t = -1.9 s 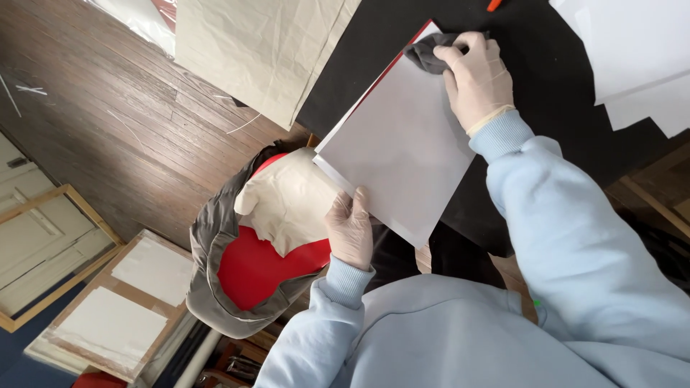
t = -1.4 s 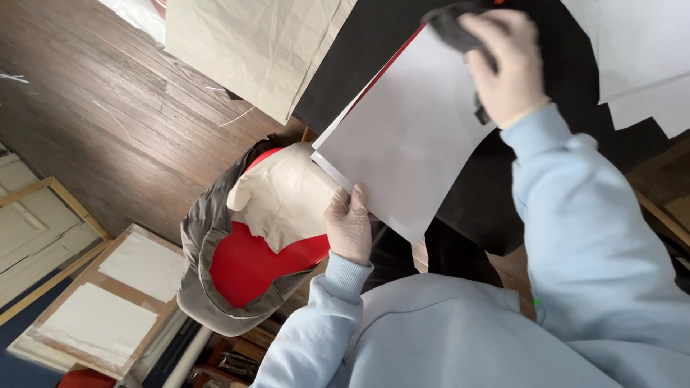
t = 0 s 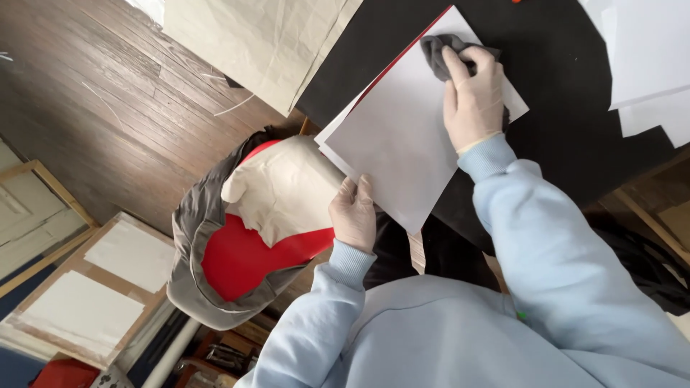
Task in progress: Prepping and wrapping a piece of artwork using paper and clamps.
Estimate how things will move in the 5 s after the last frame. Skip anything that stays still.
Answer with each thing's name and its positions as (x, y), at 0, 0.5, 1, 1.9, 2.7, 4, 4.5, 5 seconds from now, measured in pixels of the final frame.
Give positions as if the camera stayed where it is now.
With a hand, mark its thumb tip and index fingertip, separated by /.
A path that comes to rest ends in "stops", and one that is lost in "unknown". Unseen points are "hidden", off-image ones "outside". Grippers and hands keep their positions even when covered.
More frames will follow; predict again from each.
dark gray cloth: (444, 54) (469, 95) (486, 102) (440, 110) (377, 108) (505, 179) (521, 148) (471, 78)
white paper sheet: (410, 127) (410, 127) (414, 130) (408, 131) (435, 116) (425, 134) (427, 127) (425, 124)
left hand: (364, 178)/(369, 173) (363, 178)/(366, 178) (360, 182)/(361, 181) (358, 185)/(355, 183) (361, 187)/(357, 185) (354, 185)/(355, 180) (356, 179)/(352, 176) (357, 178)/(360, 179)
right hand: (450, 84)/(445, 52) (472, 117)/(471, 90) (486, 127)/(485, 103) (451, 135)/(447, 112) (391, 128)/(380, 107) (530, 166)/(531, 115) (548, 135)/(549, 93) (471, 108)/(470, 82)

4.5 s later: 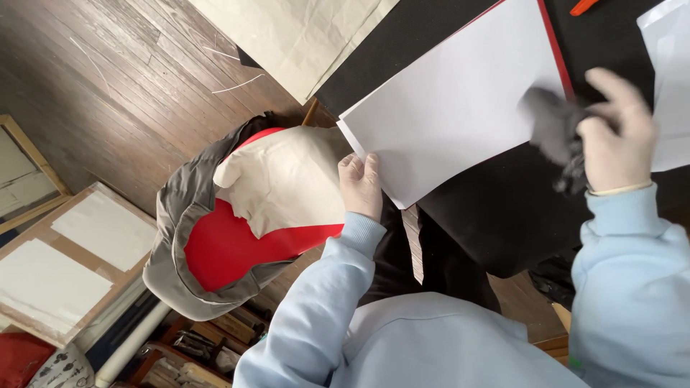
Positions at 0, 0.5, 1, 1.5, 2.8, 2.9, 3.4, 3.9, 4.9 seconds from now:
dark gray cloth: (555, 129) (513, 51) (459, 70) (392, 100) (423, 164) (425, 178) (488, 91) (421, 161) (423, 91)
white paper sheet: (453, 106) (452, 102) (455, 102) (473, 100) (478, 105) (477, 103) (466, 113) (481, 103) (475, 94)
right hand: (587, 116)/(593, 72) (507, 84)/(511, 55) (458, 97)/(458, 70) (392, 118)/(384, 95) (432, 179)/(408, 165) (436, 189)/(413, 182) (493, 116)/(484, 98) (433, 178)/(409, 168) (418, 116)/(406, 95)

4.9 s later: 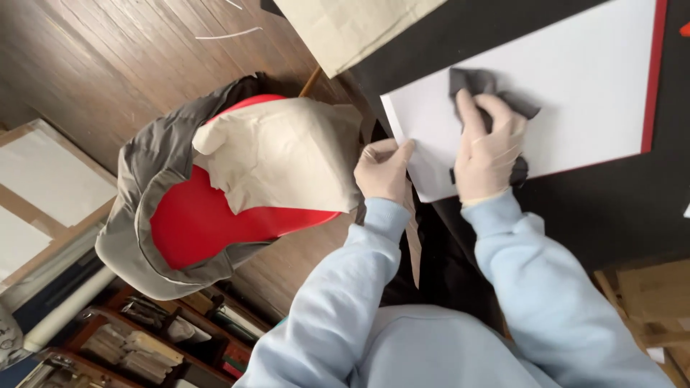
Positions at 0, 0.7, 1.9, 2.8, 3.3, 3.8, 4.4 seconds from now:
dark gray cloth: (483, 92) (385, 113) (528, 225) hidden hidden (645, 271) (498, 214)
white paper sheet: (534, 102) (519, 99) (511, 88) (651, 200) outside stops
folded beige wrapping paper: (350, 26) (350, 26) (350, 26) (350, 26) (350, 26) (350, 26) outside
orange spring clamps: (686, 29) (686, 29) (686, 29) (686, 29) (686, 29) outside outside
left hand: (412, 142)/(400, 146) (389, 152)/(379, 145) (403, 146)/(390, 139) (584, 213)/(576, 198) outside outside outside
right hand: (470, 119)/(463, 94) (406, 137)/(388, 120) (549, 198)/(531, 196) unknown

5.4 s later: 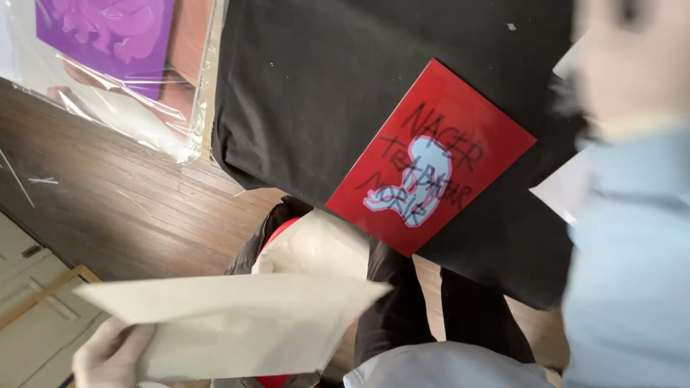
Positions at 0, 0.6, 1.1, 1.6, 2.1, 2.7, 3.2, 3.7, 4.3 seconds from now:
dark gray cloth: hidden hidden (597, 176) (628, 232) (389, 259) (576, 207) (603, 235) (449, 169) (515, 87)
folded beige wrapping paper: (237, 323) (316, 319) (343, 271) (420, 139) (222, 306) (319, 279) (434, 134) (436, 126) (436, 126)
left hand: (143, 320)/(139, 306) (219, 295)/(222, 284) (255, 239)/(265, 226) (341, 130)/(345, 121) (136, 329)/(137, 320) (219, 266)/(226, 258) (359, 106)/(361, 84) (417, 191)/(407, 151) (430, 197)/(409, 151)
right hand: (564, 27)/(568, 25) (472, 74)/(451, 69) (595, 182)/(584, 163) (642, 232)/(650, 208) (415, 260)/(395, 251) (588, 204)/(596, 178) (625, 235)/(639, 207) (423, 194)/(422, 167) (509, 105)/(519, 74)

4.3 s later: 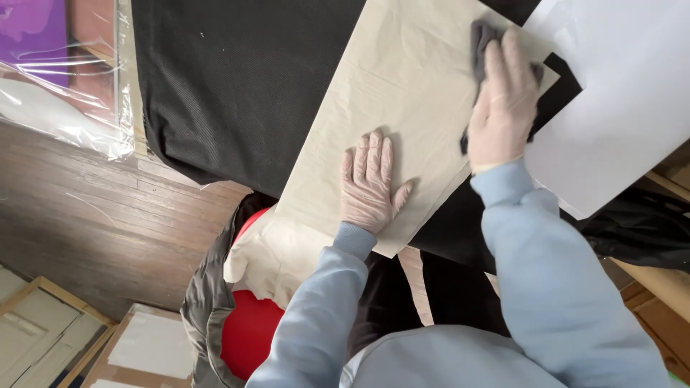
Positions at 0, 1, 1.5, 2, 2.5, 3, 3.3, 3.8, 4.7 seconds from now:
dark gray cloth: (491, 59) (408, 142) (393, 115) (384, 108) (387, 81) (386, 143) (352, 132) (457, 115) (397, 202)
left hand: (412, 184)/(385, 139) (414, 184)/(387, 139) (415, 183)/(386, 137) (416, 182)/(387, 137) (407, 178)/(407, 146) (414, 174)/(409, 148) (405, 181)/(397, 153) (440, 64)/(446, 48) (428, 75)/(431, 74)
right hand: (486, 79)/(493, 45) (418, 154)/(406, 142) (395, 123)/(382, 111) (380, 119)/(365, 109) (389, 104)/(373, 79) (355, 163)/(331, 133) (355, 163)/(325, 149) (401, 136)/(389, 122) (345, 227)/(327, 217)

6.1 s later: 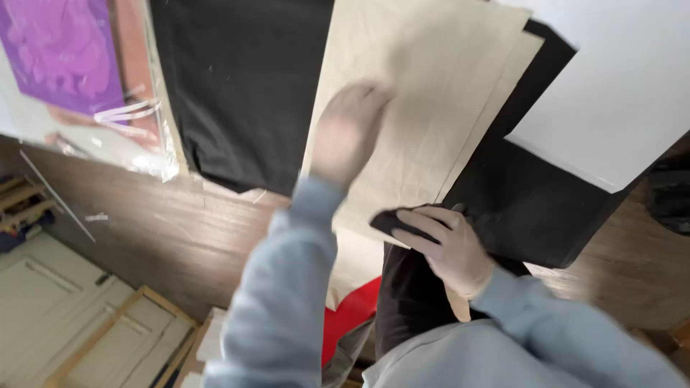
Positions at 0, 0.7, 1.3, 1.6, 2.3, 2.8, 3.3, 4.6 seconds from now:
dark gray cloth: (404, 221) (432, 98) (427, 76) (401, 138) (417, 95) (404, 78) (376, 166) (435, 272)
left hand: (377, 111)/(379, 97) (391, 193)/(361, 160) (393, 196)/(367, 161) (393, 197)/(368, 163) (385, 183)/(365, 152) (473, 87)/(438, 28) (498, 93)/(477, 25) (445, 110)/(438, 53)
right hand: (420, 243)/(396, 231) (442, 134)/(418, 101) (412, 96)/(391, 77) (382, 152)/(367, 137) (405, 110)/(386, 95) (395, 117)/(377, 101) (354, 190)/(338, 177) (438, 296)/(420, 294)

